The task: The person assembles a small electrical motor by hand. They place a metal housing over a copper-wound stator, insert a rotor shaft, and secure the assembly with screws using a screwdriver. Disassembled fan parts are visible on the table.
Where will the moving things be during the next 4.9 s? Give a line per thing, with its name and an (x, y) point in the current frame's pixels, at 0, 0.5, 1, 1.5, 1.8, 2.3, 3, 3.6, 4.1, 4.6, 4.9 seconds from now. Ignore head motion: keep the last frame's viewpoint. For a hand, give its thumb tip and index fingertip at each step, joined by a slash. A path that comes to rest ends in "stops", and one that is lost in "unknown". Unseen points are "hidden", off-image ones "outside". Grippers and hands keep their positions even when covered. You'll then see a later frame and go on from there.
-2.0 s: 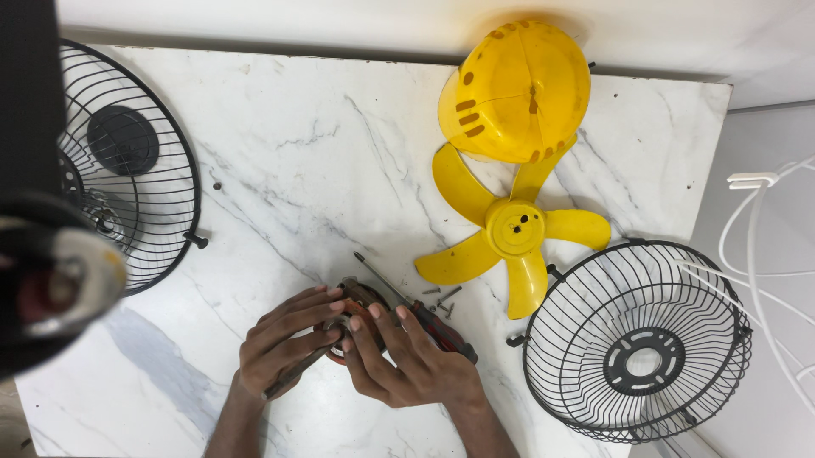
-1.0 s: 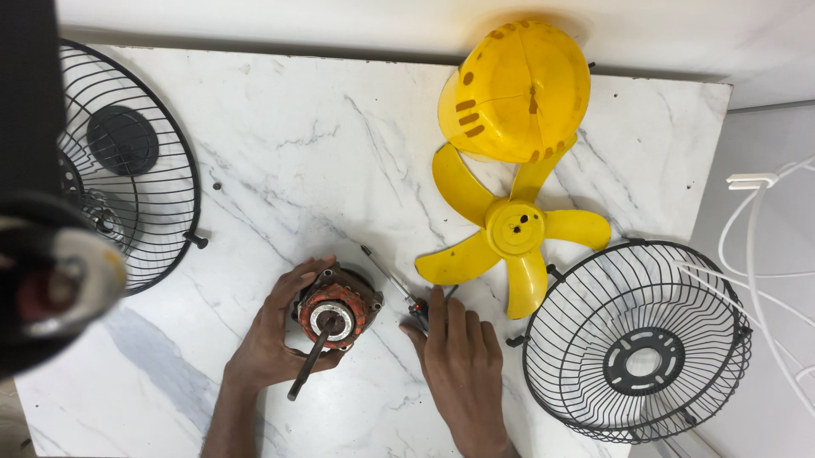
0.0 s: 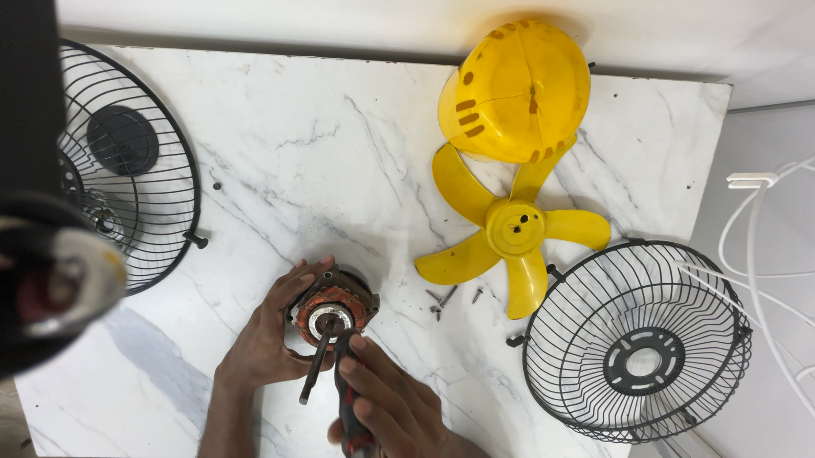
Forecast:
copper-wound electric motor with shaft: (332, 309) (333, 309) (332, 309) (330, 307) (329, 306) (313, 302) stops
screwdriver with red and black handle: (359, 439) (340, 414) (339, 430) (332, 426) (398, 417) (409, 333) (384, 327) (394, 249) stops
left hand: (344, 356)/(311, 274) (343, 357)/(313, 276) (346, 361)/(312, 273) (349, 348)/(310, 268) (353, 350)/(309, 269) (347, 344)/(283, 261) (349, 337)/(280, 270) (347, 343)/(284, 272) (348, 347)/(286, 275) (346, 342)/(281, 281) (344, 332)/(282, 290)
right hand: (325, 416)/(364, 389) (345, 380)/(361, 357) (340, 414)/(351, 419) (334, 427)/(333, 414) (378, 374)/(406, 368) (410, 312)/(426, 302) (402, 304)/(398, 280) (395, 296)/(417, 278) (449, 301)/(456, 288) (454, 310)/(453, 281) (357, 347)/(361, 316)

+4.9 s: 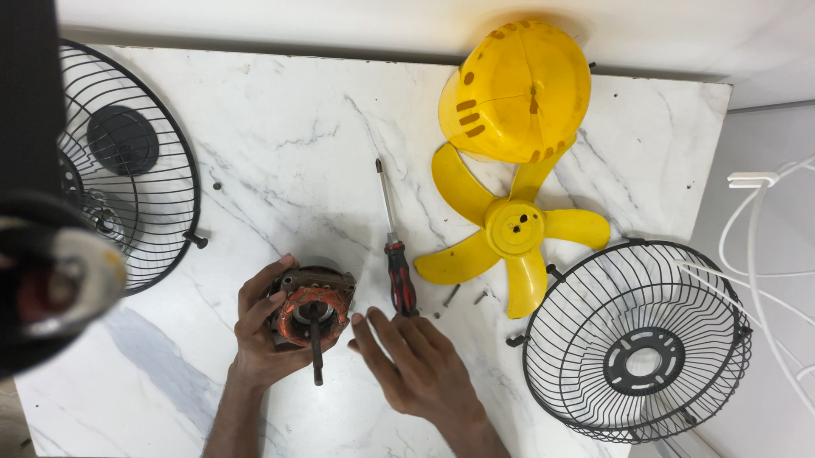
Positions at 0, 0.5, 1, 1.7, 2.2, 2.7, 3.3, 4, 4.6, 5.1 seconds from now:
left hand: (344, 333)/(283, 292) (331, 330)/(288, 314) (326, 327)/(284, 309) (306, 328)/(282, 299) (320, 346)/(308, 306) (317, 338)/(306, 315) (318, 337)/(305, 310) stops
right hand: (358, 348)/(362, 318) (342, 364)/(349, 339) (351, 347)/(362, 337) (369, 326)/(371, 312) (369, 323)/(369, 308) (373, 321)/(374, 310) (373, 329)/(369, 318) (369, 327)/(371, 315) (371, 323)/(370, 313) (375, 329)/(371, 311)

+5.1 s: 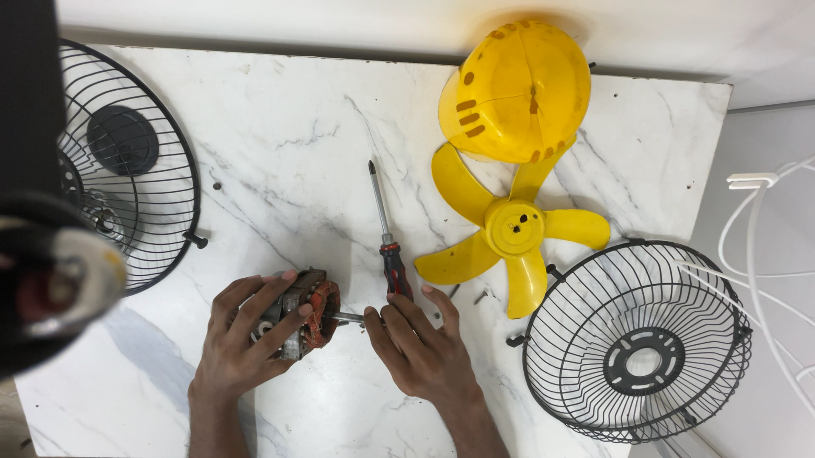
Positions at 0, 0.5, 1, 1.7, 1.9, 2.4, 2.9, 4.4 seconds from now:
copper-wound electric motor with shaft: (301, 313) (301, 314) (313, 312) (315, 316) (318, 317) (316, 317) (315, 318) (323, 311)
left hand: (319, 337)/(308, 308) (292, 346)/(281, 286) (306, 354)/(299, 291) (311, 354)/(303, 296) (319, 355)/(302, 295) (336, 352)/(294, 290) (327, 360)/(292, 282) (330, 367)/(304, 298)
right hand: (374, 329)/(370, 311) (334, 345)/(328, 312) (346, 331)/(338, 302) (367, 326)/(363, 307) (362, 331)/(359, 310) (359, 338)/(356, 316) (343, 339)/(337, 309) (358, 336)/(345, 323)

